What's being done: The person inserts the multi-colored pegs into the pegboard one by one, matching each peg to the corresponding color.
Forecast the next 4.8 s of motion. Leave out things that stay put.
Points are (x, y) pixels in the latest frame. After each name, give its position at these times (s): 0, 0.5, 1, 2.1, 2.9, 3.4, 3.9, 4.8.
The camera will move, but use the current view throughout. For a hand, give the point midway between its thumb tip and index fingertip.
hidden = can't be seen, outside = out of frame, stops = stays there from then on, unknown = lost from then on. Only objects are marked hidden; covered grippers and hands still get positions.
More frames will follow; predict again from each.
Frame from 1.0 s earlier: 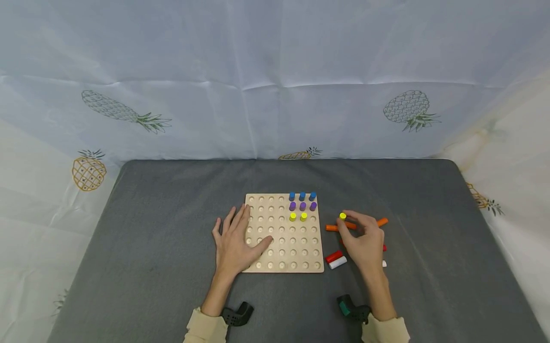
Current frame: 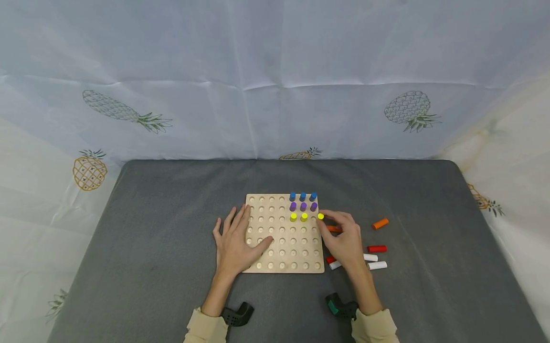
orange peg: (335, 229) (335, 229) (335, 229) (335, 229) (333, 228) (331, 229) (332, 229) (324, 224)
right hand: (319, 220) (312, 219) (312, 219) (322, 225) (330, 232) (329, 232) (328, 231) (323, 227)

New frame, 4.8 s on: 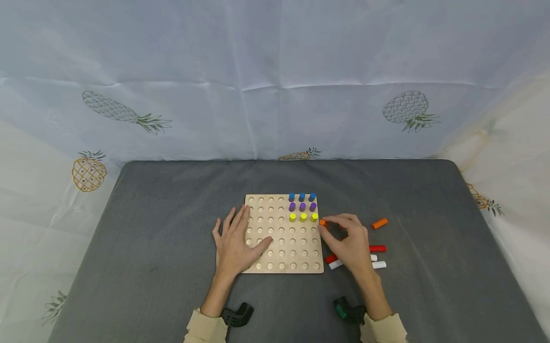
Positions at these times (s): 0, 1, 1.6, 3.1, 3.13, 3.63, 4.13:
orange peg: (323, 223) (309, 223) (298, 226) (292, 228) stops
right hand: (322, 227) (307, 228) (296, 230) (290, 231) (290, 231) (292, 230) (302, 232)

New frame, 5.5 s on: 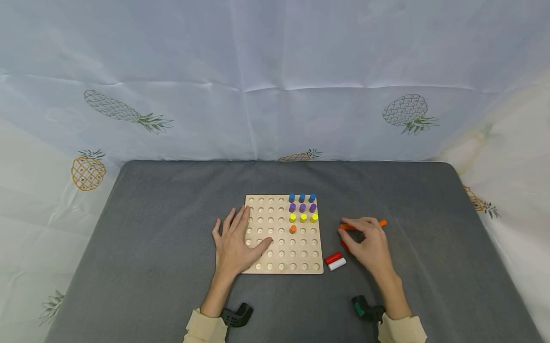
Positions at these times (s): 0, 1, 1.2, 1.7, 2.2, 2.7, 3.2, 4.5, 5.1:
orange peg: (347, 227) (345, 226) (345, 226) (344, 221) (339, 220) (327, 221) (316, 222) (303, 228) (304, 228)
right hand: (343, 228) (344, 230) (344, 229) (344, 224) (339, 224) (326, 225) (314, 228) (300, 233) (304, 231)

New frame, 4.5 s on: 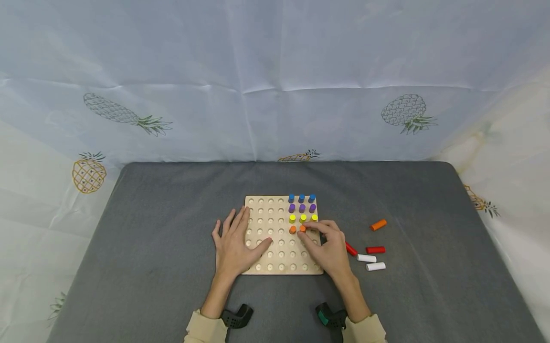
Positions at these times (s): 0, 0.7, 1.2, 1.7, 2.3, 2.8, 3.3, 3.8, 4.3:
orange peg: (379, 225) (379, 225) (379, 225) (379, 225) (379, 225) (380, 223) (379, 227) (376, 227) (362, 219)
right hand: (300, 233) (303, 232) (317, 231) (346, 225) (381, 222) (382, 223) (380, 225) (375, 224) (363, 221)

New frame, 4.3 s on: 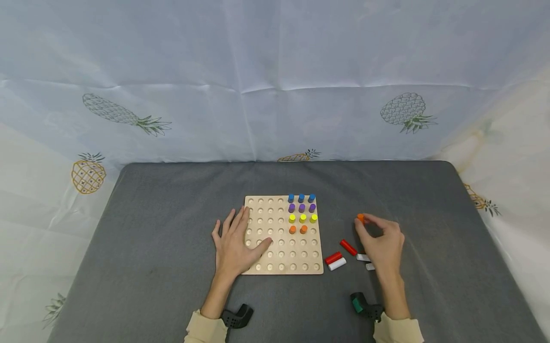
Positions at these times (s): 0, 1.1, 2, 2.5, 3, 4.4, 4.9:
orange peg: (362, 218) (329, 224) (315, 229) stops
right hand: (363, 220) (329, 228) (314, 233) (314, 233) (314, 232) (329, 263) (327, 258)

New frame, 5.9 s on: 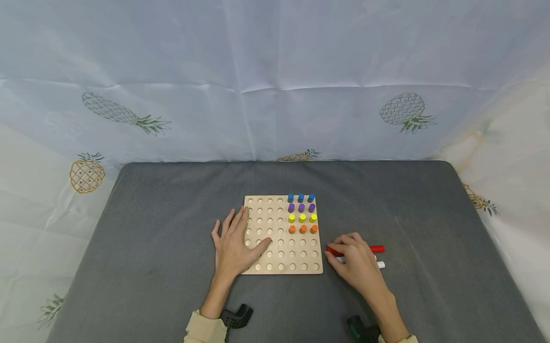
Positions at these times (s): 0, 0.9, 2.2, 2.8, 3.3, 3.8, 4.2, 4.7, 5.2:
red peg: (333, 252) (333, 240) (311, 236) (296, 239) stops
right hand: (328, 254) (328, 244) (309, 241) (294, 245) (290, 245) (289, 246) (290, 244) (292, 244) (305, 245)

